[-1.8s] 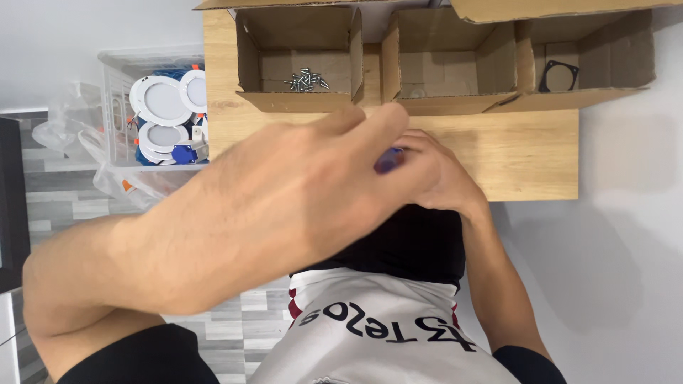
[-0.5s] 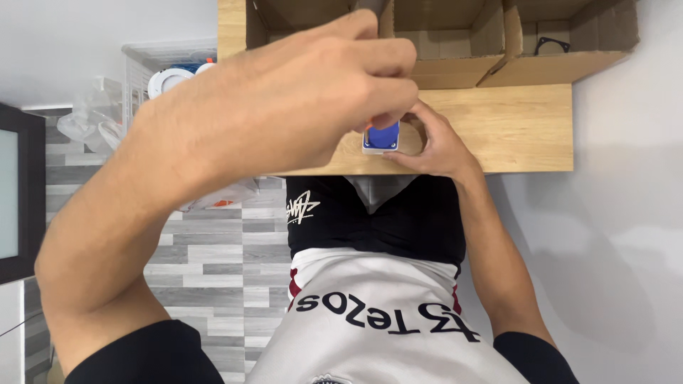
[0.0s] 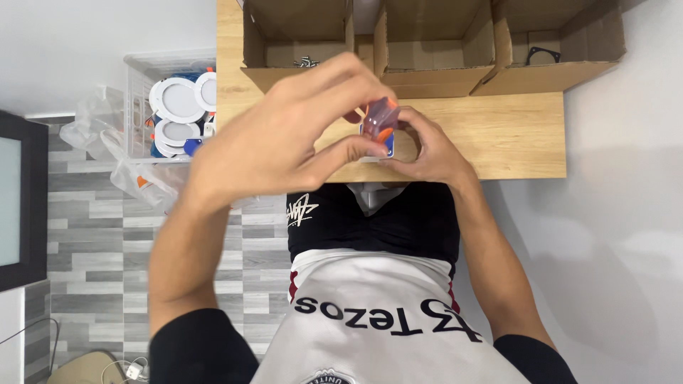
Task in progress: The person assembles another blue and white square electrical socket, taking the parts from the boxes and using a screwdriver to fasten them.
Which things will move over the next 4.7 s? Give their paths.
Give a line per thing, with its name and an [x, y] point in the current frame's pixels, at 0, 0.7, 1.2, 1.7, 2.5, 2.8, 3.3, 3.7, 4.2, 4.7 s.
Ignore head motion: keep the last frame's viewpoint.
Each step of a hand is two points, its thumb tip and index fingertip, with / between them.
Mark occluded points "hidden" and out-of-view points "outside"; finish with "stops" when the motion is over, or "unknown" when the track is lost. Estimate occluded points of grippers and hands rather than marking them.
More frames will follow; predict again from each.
orange-handled screwdriver: [378, 123] [389, 135] [385, 148] [335, 155] [321, 133] stops
assembled blue and white socket: [382, 147] [380, 133] [379, 124] [376, 133] [421, 152] [415, 159] [404, 156] [402, 157] [399, 157] [398, 163]
left hand: [388, 147]/[389, 118] [370, 103]/[416, 128] [370, 91]/[416, 143] [327, 117]/[359, 131] [360, 148]/[366, 138] [365, 148]/[370, 134] [397, 182]/[392, 134] [392, 184]/[393, 151] [386, 187]/[381, 141] [390, 205]/[371, 132]
right hand: [381, 162]/[383, 125] [379, 171]/[381, 122] [383, 168]/[382, 121] [377, 164]/[383, 114] [415, 180]/[444, 138] [409, 185]/[437, 146] [402, 184]/[424, 145] [414, 194]/[422, 143] [403, 200]/[424, 136] [410, 198]/[422, 151]

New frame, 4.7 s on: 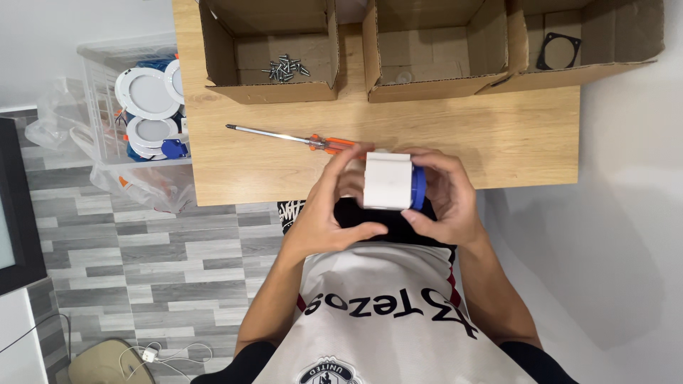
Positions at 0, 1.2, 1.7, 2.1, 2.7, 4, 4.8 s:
assembled blue and white socket: [394, 181] [345, 200] [175, 215] [115, 169] [158, 81] hidden hidden
left hand: [387, 232]/[363, 151] [336, 191]/[358, 160] [133, 197]/[182, 179] [83, 170]/[99, 138] [117, 76]/[154, 72] outside outside
right hand: [408, 216]/[421, 163] [360, 240]/[353, 223] [365, 200]/[364, 195] [357, 197]/[356, 196] [356, 197]/[354, 200] [355, 204]/[356, 208] [354, 203]/[355, 203]

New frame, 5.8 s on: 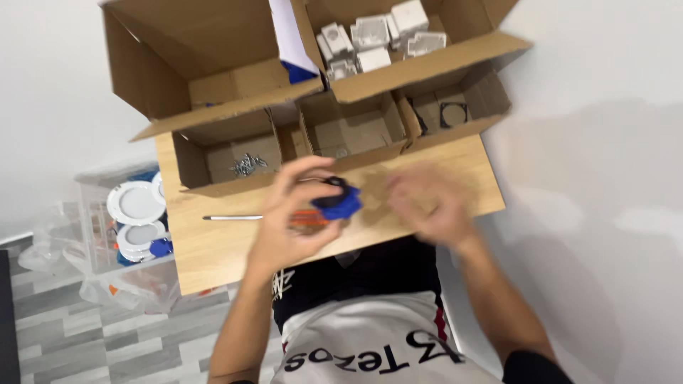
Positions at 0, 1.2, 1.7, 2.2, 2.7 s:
blue socket cover with black core: [338, 199] [374, 223] [367, 220] stops
black square gasket: [454, 115] [438, 110] [430, 160] [372, 221] [371, 217]
left hand: [346, 223]/[344, 195] [370, 249]/[375, 239] [376, 243]/[370, 234] [367, 231]/[361, 220] [365, 231]/[368, 229]
right hand: [385, 207]/[392, 193] [457, 112]/[458, 104] [451, 162]/[457, 151] [393, 222]/[391, 215] [384, 222]/[382, 222]

